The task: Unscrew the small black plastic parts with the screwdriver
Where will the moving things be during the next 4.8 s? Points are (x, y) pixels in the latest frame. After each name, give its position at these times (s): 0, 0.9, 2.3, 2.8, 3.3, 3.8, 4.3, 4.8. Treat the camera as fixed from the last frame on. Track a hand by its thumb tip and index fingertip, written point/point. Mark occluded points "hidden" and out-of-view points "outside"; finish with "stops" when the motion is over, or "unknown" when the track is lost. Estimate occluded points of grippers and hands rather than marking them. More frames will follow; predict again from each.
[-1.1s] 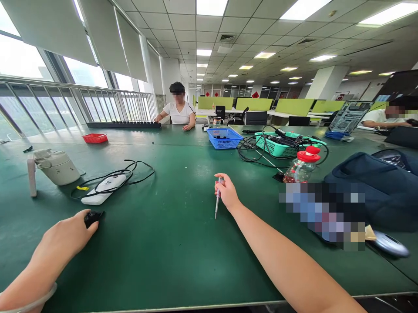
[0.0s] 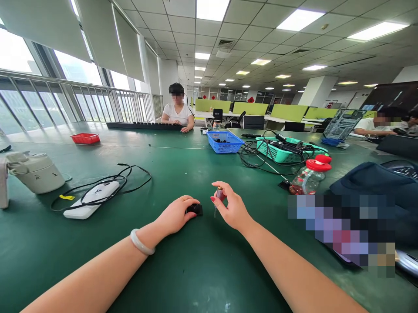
right hand: (214, 198)/(212, 186) (219, 193)/(221, 186) (218, 187)/(221, 185) (218, 187)/(218, 193) stops

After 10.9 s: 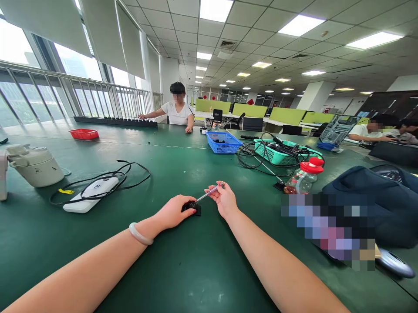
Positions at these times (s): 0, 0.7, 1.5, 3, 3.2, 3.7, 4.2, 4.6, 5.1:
silver screwdriver: (209, 193) (207, 193) (205, 200) (208, 190) (211, 191) (208, 190) (207, 193) (200, 193) (201, 196)
right hand: (216, 182)/(218, 183) (214, 179)/(215, 183) (211, 182)/(212, 187) (211, 184)/(213, 180) (215, 183)/(217, 178) (208, 185)/(209, 180) (208, 189)/(207, 185) (198, 195)/(195, 190) (202, 195)/(198, 189)

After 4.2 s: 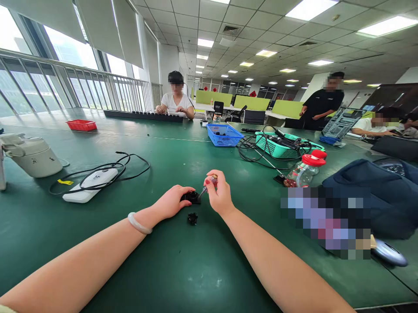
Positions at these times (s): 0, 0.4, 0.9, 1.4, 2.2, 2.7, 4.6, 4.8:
silver screwdriver: (207, 185) (200, 185) (201, 187) (215, 180) (220, 182) (217, 185) (214, 188) (212, 189)
black plastic housing: (191, 197) (191, 198) (193, 197) (193, 197) (189, 200) (170, 212) (60, 225) (60, 225)
left hand: (190, 203)/(195, 191) (190, 201)/(195, 193) (191, 201)/(196, 194) (186, 194)/(197, 185) (202, 213)/(200, 191) (174, 219)/(180, 214) (82, 197)/(85, 189) (80, 196)/(83, 189)
right hand: (208, 181)/(207, 177) (198, 187)/(195, 182) (202, 187)/(198, 181) (218, 174)/(222, 170) (228, 171)/(232, 172) (225, 172)/(228, 173) (220, 176)/(223, 174) (219, 175)/(222, 174)

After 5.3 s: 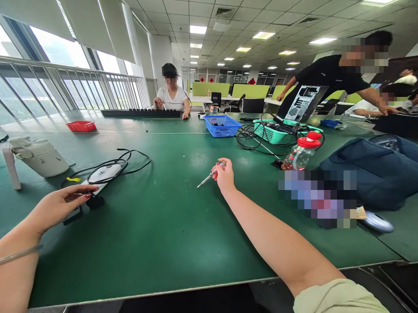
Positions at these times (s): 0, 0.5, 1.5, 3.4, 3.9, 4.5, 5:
black plastic housing: (73, 216) (73, 216) hidden (69, 214) (96, 204) (130, 195) (198, 188)
left hand: (95, 197)/(97, 191) (97, 204)/(102, 193) (103, 190)/(96, 194) (72, 207)/(65, 220) (104, 201)/(98, 195) (136, 198)/(136, 192) (198, 193)/(201, 186)
right hand: (216, 164)/(219, 162) (215, 165)/(218, 163) (214, 165)/(217, 163) (214, 165)/(216, 162) (214, 165)/(216, 162) (211, 164)/(214, 157) (208, 165)/(213, 171)

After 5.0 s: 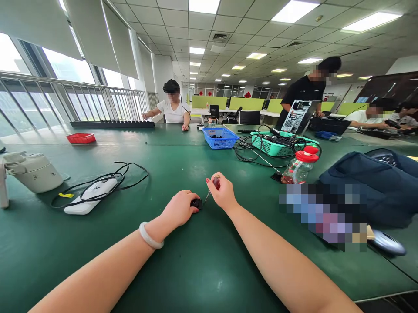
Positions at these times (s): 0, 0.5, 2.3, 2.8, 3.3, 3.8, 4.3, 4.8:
silver screwdriver: (210, 190) (216, 182) (214, 189) (213, 187) (213, 186) (212, 187) stops
right hand: (207, 180)/(213, 186) (219, 169)/(220, 180) (215, 171)/(220, 185) (216, 172)/(216, 184) (220, 170)/(220, 181) (217, 173)/(217, 182) stops

